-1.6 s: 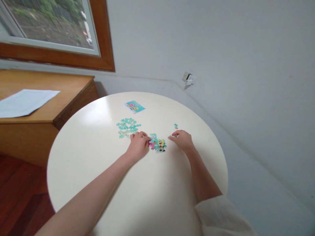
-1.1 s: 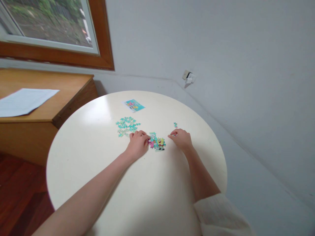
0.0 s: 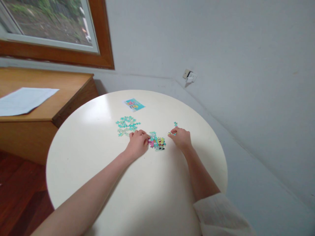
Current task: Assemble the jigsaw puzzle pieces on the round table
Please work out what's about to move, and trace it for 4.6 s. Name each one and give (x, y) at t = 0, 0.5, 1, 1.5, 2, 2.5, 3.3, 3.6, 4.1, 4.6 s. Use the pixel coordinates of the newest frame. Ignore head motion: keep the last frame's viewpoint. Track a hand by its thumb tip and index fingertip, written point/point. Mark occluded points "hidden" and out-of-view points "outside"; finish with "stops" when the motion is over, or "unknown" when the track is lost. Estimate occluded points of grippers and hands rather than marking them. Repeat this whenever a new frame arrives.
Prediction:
yellow-green jigsaw piece: (169, 135) (169, 135) (167, 134) (164, 132) (160, 132) (156, 133) (152, 134) stops
left hand: (146, 140)/(151, 140) (146, 141)/(151, 140) (145, 141)/(151, 139) (146, 140)/(151, 139) (146, 140)/(151, 139) (149, 137)/(150, 139) (149, 136)/(151, 137) stops
right hand: (170, 134)/(171, 133) (169, 135)/(169, 133) (167, 133)/(166, 134) (166, 130)/(164, 131) (162, 131)/(160, 131) (158, 133)/(157, 132) (154, 135)/(153, 134) stops

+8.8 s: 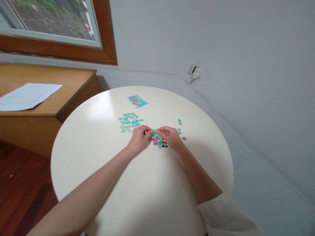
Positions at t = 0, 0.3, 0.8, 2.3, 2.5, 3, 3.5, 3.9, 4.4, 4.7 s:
left hand: (151, 131)/(151, 135) (150, 131)/(151, 135) (151, 131)/(152, 134) (151, 131)/(153, 128) (151, 132)/(154, 130) (152, 133)/(155, 133) (153, 135)/(155, 133) (154, 136)/(155, 132) (154, 136)/(156, 134) (154, 137)/(157, 135)

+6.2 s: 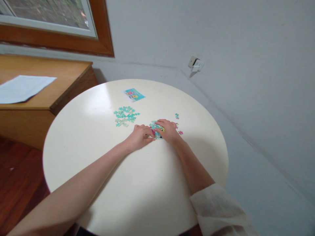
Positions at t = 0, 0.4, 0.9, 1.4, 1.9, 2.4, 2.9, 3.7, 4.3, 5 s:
left hand: (154, 139)/(153, 139) (154, 139)/(153, 140) (154, 139)/(154, 140) (154, 139)/(154, 140) (154, 140)/(154, 140) (153, 140)/(154, 140) (154, 139)/(154, 141) (152, 137)/(153, 140) (150, 133)/(151, 136) (144, 131)/(151, 129)

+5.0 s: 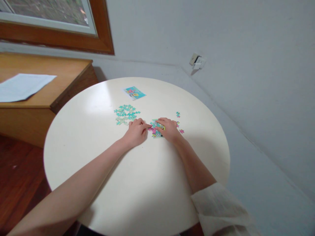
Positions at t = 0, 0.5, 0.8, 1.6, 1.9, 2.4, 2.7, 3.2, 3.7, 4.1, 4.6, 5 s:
left hand: (145, 129)/(151, 128) (149, 128)/(152, 127) (150, 128)/(152, 127) (153, 133)/(153, 135) (153, 134)/(152, 137) (155, 137)/(153, 140) (155, 138)/(152, 141) (151, 128)/(147, 136) (147, 124)/(143, 133) (146, 123)/(141, 131) stops
right hand: (155, 126)/(154, 122) (156, 127)/(154, 122) (155, 127)/(154, 122) (156, 127)/(154, 122) (156, 127)/(154, 122) (156, 127)/(154, 122) (155, 127)/(154, 123) (177, 119)/(174, 117) (180, 122)/(178, 120) stops

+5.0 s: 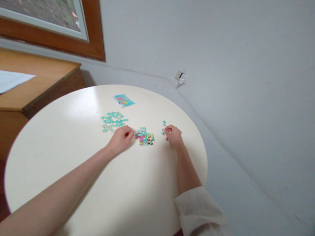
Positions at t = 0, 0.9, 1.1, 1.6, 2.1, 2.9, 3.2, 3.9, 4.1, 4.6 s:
teal jigsaw piece: (163, 133) (163, 133) (163, 133) (163, 133) (163, 134) (162, 132) (159, 130) (150, 129) (145, 131) (139, 134)
left hand: (133, 131)/(128, 138) (133, 132)/(128, 139) (133, 131)/(128, 139) (134, 131)/(128, 139) (134, 131)/(128, 138) (134, 131)/(128, 138) (134, 131)/(129, 139) (135, 131)/(130, 139) (135, 132)/(134, 138) (138, 135)/(140, 134)
right hand: (165, 131)/(164, 130) (169, 129)/(165, 129) (170, 130)/(166, 128) (167, 130)/(165, 131) (162, 134)/(165, 134) (161, 133)/(163, 132) (158, 130)/(159, 131) (150, 131)/(150, 129) (146, 132)/(147, 131) (142, 135)/(140, 132)

